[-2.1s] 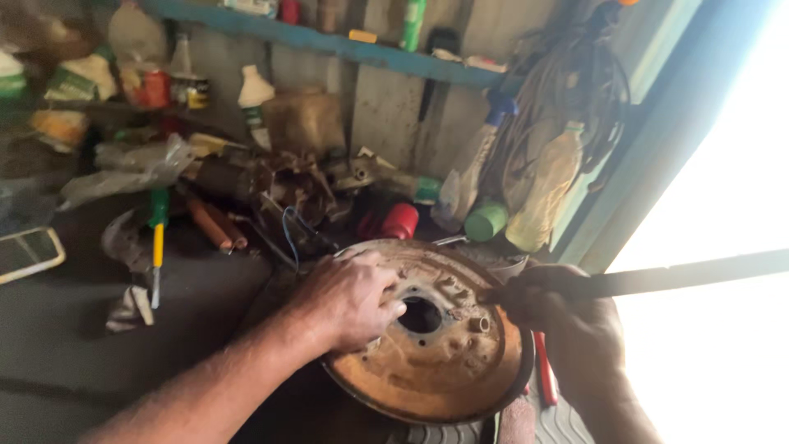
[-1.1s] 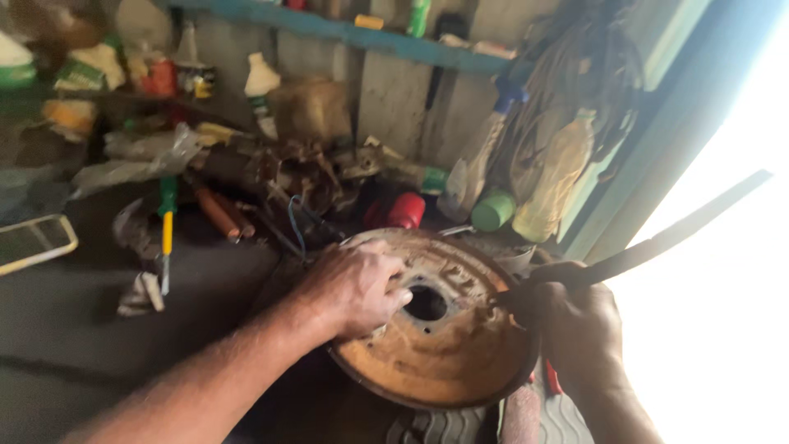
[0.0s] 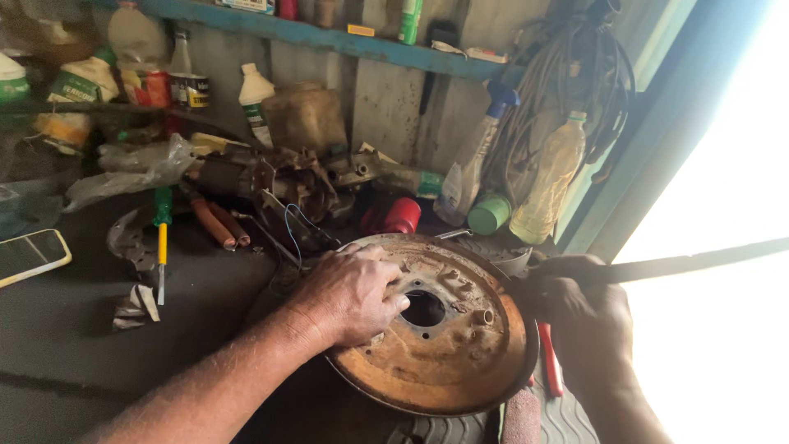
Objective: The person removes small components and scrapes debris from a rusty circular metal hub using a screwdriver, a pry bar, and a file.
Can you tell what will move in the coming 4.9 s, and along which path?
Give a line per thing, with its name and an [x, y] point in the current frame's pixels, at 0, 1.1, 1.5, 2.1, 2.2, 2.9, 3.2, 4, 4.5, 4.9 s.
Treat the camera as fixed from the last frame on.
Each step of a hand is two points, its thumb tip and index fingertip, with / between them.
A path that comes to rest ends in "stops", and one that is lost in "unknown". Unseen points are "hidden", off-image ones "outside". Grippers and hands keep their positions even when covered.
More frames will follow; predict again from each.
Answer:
long flat metal scraper blade: [660, 266] [646, 261] [632, 255] [629, 288] [628, 285] [627, 301] [625, 306] [635, 300] [631, 298] [615, 290]
right hand: [557, 278]/[548, 272] [539, 277]/[527, 265] [537, 280]/[525, 268] [518, 288]/[497, 273] [527, 294]/[503, 278] [534, 303]/[516, 282] [521, 309]/[501, 296] [513, 301]/[512, 294] [504, 301]/[500, 279] [506, 292]/[503, 285]

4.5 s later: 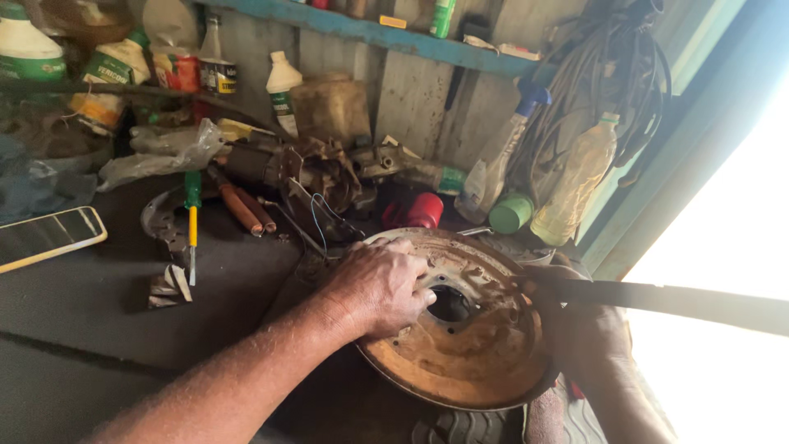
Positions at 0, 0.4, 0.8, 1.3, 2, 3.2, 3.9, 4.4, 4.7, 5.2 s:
long flat metal scraper blade: [666, 298] [648, 290] [645, 285] [640, 305] [655, 301] [653, 308] [621, 305] [632, 293] [625, 294] [646, 316]
right hand: [531, 296]/[527, 274] [533, 287]/[529, 280] [533, 294]/[523, 290] [522, 303]/[515, 292] [536, 290]/[525, 280] [522, 293]/[513, 285] [512, 301]/[505, 294] [527, 287]/[512, 278] [513, 283]/[505, 280] [541, 302]/[527, 291]

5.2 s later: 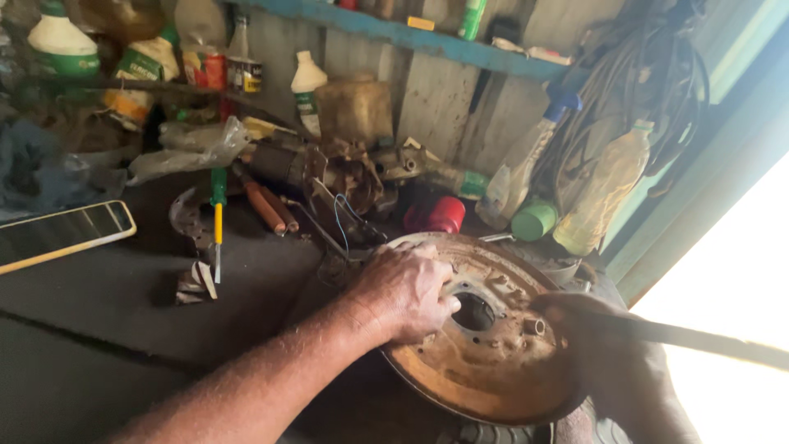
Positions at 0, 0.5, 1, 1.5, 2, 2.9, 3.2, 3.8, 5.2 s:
long flat metal scraper blade: [678, 335] [707, 305] [699, 317] [696, 311] [706, 309] [708, 294] [690, 293] [696, 308] [705, 308]
right hand: [565, 314]/[551, 302] [622, 303]/[606, 292] [561, 296]/[557, 284] [575, 295]/[564, 291] [567, 304]/[557, 299] [570, 301]/[565, 295] [566, 290]/[553, 279] [583, 310]/[576, 305] [585, 306]/[568, 295]

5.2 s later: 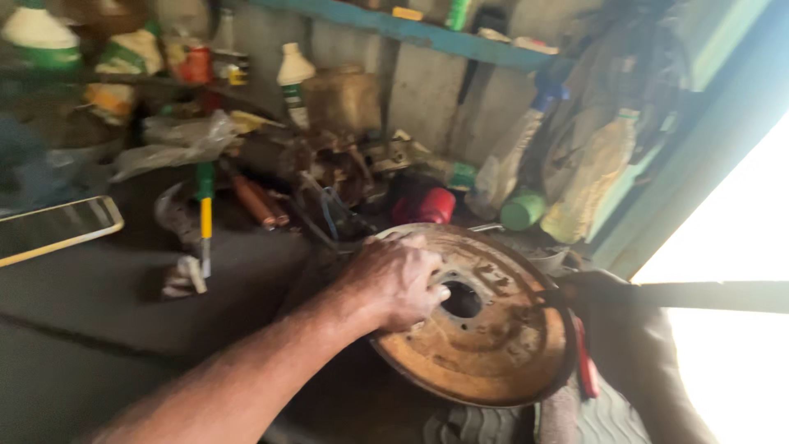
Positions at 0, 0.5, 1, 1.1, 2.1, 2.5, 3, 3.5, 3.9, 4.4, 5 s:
long flat metal scraper blade: [678, 295] [669, 313] [669, 312] [667, 303] [669, 315] [674, 313] [680, 303] [688, 315] [693, 336] [689, 344] [686, 335]
right hand: [567, 295]/[550, 286] [546, 290]/[540, 285] [542, 285]/[532, 275] [548, 300]/[538, 295] [550, 314]/[525, 294] [562, 301]/[555, 290] [563, 305]/[562, 301] [562, 302]/[553, 293] [570, 315]/[561, 303] [567, 317]/[554, 314] [573, 334]/[565, 319]

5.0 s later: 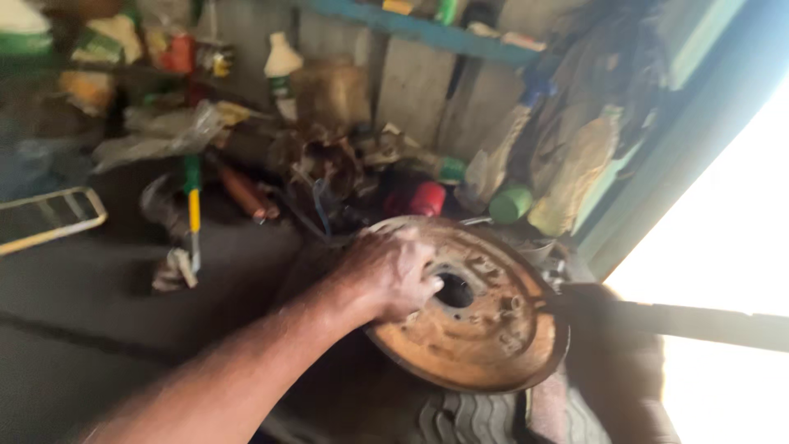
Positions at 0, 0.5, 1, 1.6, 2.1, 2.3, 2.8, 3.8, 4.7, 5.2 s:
long flat metal scraper blade: [678, 321] [664, 351] [687, 327] [679, 301] [663, 318] [666, 310] [674, 343] [682, 333] [753, 340] [650, 296]
left hand: [442, 281]/[427, 266] [443, 286]/[429, 266] [443, 278]/[432, 264] [483, 306]/[462, 305] [515, 366]/[465, 327] [529, 425]/[479, 311] [529, 426]/[478, 310] [527, 433]/[478, 321] [542, 419]/[501, 310] [532, 417]/[495, 312]
right hand: [569, 320]/[561, 306] [545, 315]/[540, 309] [591, 309]/[577, 291] [594, 305]/[594, 284] [606, 295]/[625, 287] [613, 292]/[627, 275] [550, 303]/[546, 305] [569, 315]/[551, 311] [563, 303]/[547, 296] [552, 301]/[536, 298]

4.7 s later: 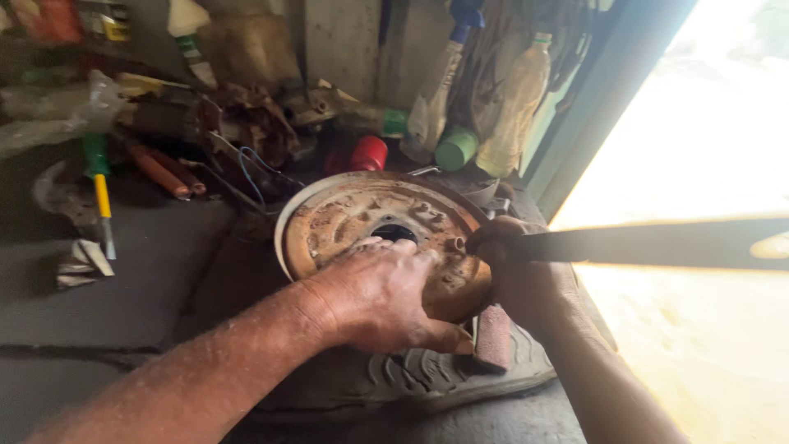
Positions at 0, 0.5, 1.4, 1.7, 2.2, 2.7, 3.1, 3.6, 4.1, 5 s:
long flat metal scraper blade: [641, 243] [557, 220] [613, 204] [600, 213] [653, 250] [669, 256] [633, 239] [630, 217] [641, 246] [648, 228]
rusty round brake backing plate: [387, 252] [375, 256] [387, 252] [399, 252] [428, 265] [406, 243] [400, 242] [390, 236] [392, 242] [400, 240]
left hand: [462, 350]/[424, 258] [454, 351]/[420, 262] [449, 339]/[416, 255] [449, 338]/[418, 247] [460, 349]/[453, 269] [389, 221]/[386, 217] [372, 206]/[366, 213] [442, 322]/[435, 260] [427, 326]/[433, 265] [425, 320]/[427, 264]
right hand: [483, 242]/[469, 238] [473, 241]/[459, 242] [498, 237]/[494, 235] [497, 239]/[495, 235] [511, 257]/[505, 250] [509, 252]/[494, 240] [493, 236]/[491, 238] [484, 247]/[476, 244] [493, 261]/[476, 253] [487, 244]/[475, 241]

